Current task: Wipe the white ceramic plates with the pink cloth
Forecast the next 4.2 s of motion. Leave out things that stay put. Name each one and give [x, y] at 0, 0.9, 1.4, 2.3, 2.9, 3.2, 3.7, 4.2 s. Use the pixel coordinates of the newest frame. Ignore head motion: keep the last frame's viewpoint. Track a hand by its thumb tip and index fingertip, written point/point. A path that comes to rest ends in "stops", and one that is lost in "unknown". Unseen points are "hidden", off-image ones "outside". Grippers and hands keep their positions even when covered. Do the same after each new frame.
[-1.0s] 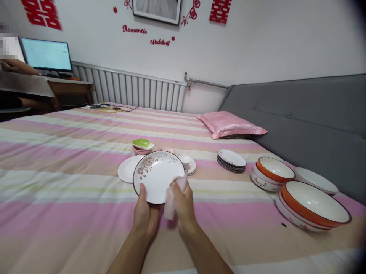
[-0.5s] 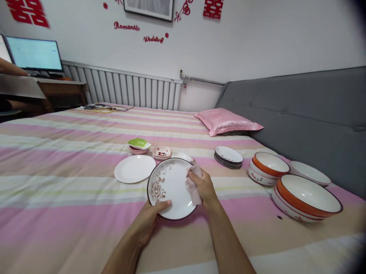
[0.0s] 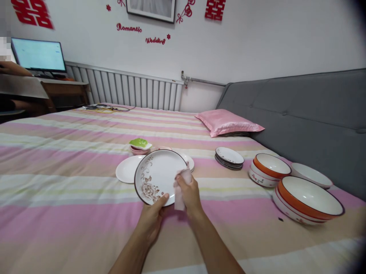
white floral plate with dark rim: [161, 178] [173, 189] [168, 182] [171, 186] [158, 178] [159, 179] [162, 182] [164, 184]
pink cloth: [194, 185] [193, 186] [189, 184] [195, 185] [186, 183] [191, 176] [213, 169] [169, 176]

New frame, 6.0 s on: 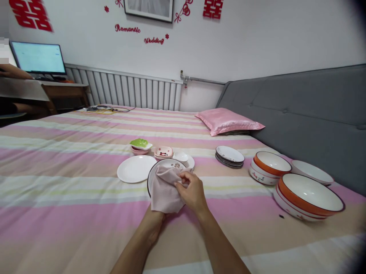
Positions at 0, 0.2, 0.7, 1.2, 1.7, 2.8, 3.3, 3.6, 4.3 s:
white floral plate with dark rim: [168, 183] [169, 185] [164, 179] [177, 183] [180, 189] [160, 177] [162, 177] [170, 182] [174, 190]
pink cloth: [166, 190] [170, 188] [166, 190] [176, 181] [190, 174] [178, 181] [178, 184] [186, 181] [188, 179]
left hand: [175, 194]/[173, 185] [176, 194]/[176, 189] [165, 189]/[170, 179] [181, 204]/[177, 185] [186, 210]/[182, 190] [171, 194]/[165, 180] [173, 193]/[169, 181] [158, 185]/[163, 188] [169, 207]/[170, 197]
right hand: [178, 182]/[177, 179] [181, 178]/[180, 175] [149, 203]/[148, 180] [159, 194]/[159, 170] [180, 175]/[183, 159] [181, 172]/[180, 167] [179, 173]/[176, 172] [186, 171]/[184, 170] [188, 170]/[186, 169]

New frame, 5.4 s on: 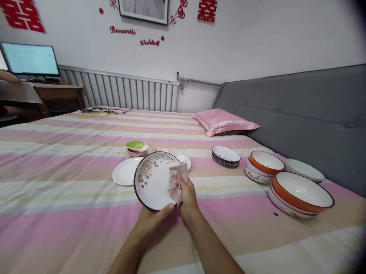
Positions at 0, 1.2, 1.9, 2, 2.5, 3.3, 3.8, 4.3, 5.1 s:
white floral plate with dark rim: [160, 181] [167, 179] [158, 174] [157, 174] [159, 174] [170, 180] [171, 188] [184, 216] [183, 242]
pink cloth: [177, 182] [184, 178] [175, 183] [175, 183] [175, 183] [188, 175] [186, 179] [220, 172] [195, 246]
left hand: [171, 201]/[165, 182] [161, 193]/[161, 188] [163, 191]/[162, 180] [162, 192]/[161, 179] [164, 192]/[164, 182] [160, 189]/[162, 187] [163, 197]/[163, 199] [170, 211]/[168, 219] [118, 250]/[117, 244]
right hand: [176, 173]/[175, 171] [185, 169]/[183, 167] [173, 174]/[172, 171] [172, 175]/[171, 171] [173, 175]/[171, 171] [186, 169]/[184, 170] [184, 173]/[182, 175] [220, 167]/[217, 164] [187, 258]/[192, 228]

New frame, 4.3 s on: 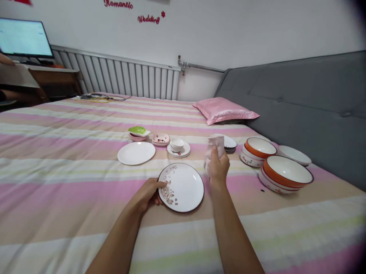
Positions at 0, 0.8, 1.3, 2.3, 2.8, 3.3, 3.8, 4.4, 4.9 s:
white floral plate with dark rim: [181, 187] [180, 206] [179, 204] [177, 217] [178, 206] [181, 200] [180, 201] [177, 205] [175, 182]
pink cloth: [214, 151] [190, 209] [194, 194] [184, 241] [193, 209] [194, 194] [195, 196] [200, 204] [202, 186]
left hand: [169, 184]/[167, 190] [127, 208]/[125, 206] [100, 225]/[98, 207] [97, 227]/[96, 209] [95, 227]/[96, 210] [95, 227]/[96, 210] [95, 226]/[95, 210] [95, 225]/[96, 209] [157, 188]/[155, 162]
right hand: [214, 146]/[212, 146] [182, 216]/[187, 197] [182, 190]/[180, 176] [169, 260]/[157, 241] [192, 209]/[189, 197] [189, 187]/[188, 175] [185, 190]/[185, 182] [182, 191]/[186, 189] unknown

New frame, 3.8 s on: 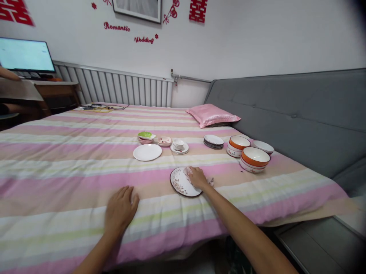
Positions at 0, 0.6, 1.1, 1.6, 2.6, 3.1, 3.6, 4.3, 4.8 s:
white floral plate with dark rim: [186, 181] [185, 183] [184, 164] [184, 160] [184, 161] [185, 162] [185, 160] [184, 159] [188, 156]
pink cloth: [196, 177] [200, 180] [201, 169] [201, 161] [195, 151] [195, 161] [195, 155] [194, 162] [195, 159]
left hand: [136, 194]/[132, 187] [136, 193]/[132, 187] [173, 168]/[171, 152] [185, 162]/[183, 163] [186, 162]/[184, 161] [187, 160]/[185, 158] [188, 160]/[185, 161] [186, 157]/[182, 157] [189, 158]/[186, 159]

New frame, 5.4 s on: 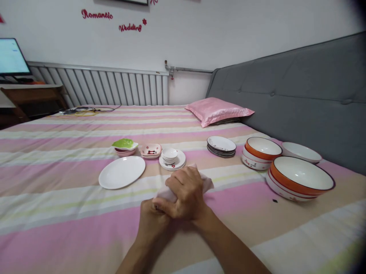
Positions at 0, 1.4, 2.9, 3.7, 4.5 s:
white floral plate with dark rim: [172, 201] [172, 198] [174, 193] [163, 193] [163, 194]
pink cloth: [192, 186] [196, 186] [187, 184] [187, 184] [171, 188]
left hand: [171, 205]/[161, 217] [177, 204]/[170, 213] [180, 201]/[174, 203] [155, 182]/[155, 186] [154, 183]/[157, 186]
right hand: [156, 196]/[170, 189] [163, 188]/[172, 183] [187, 168]/[186, 176] [194, 161]/[195, 158] [166, 185]/[162, 175]

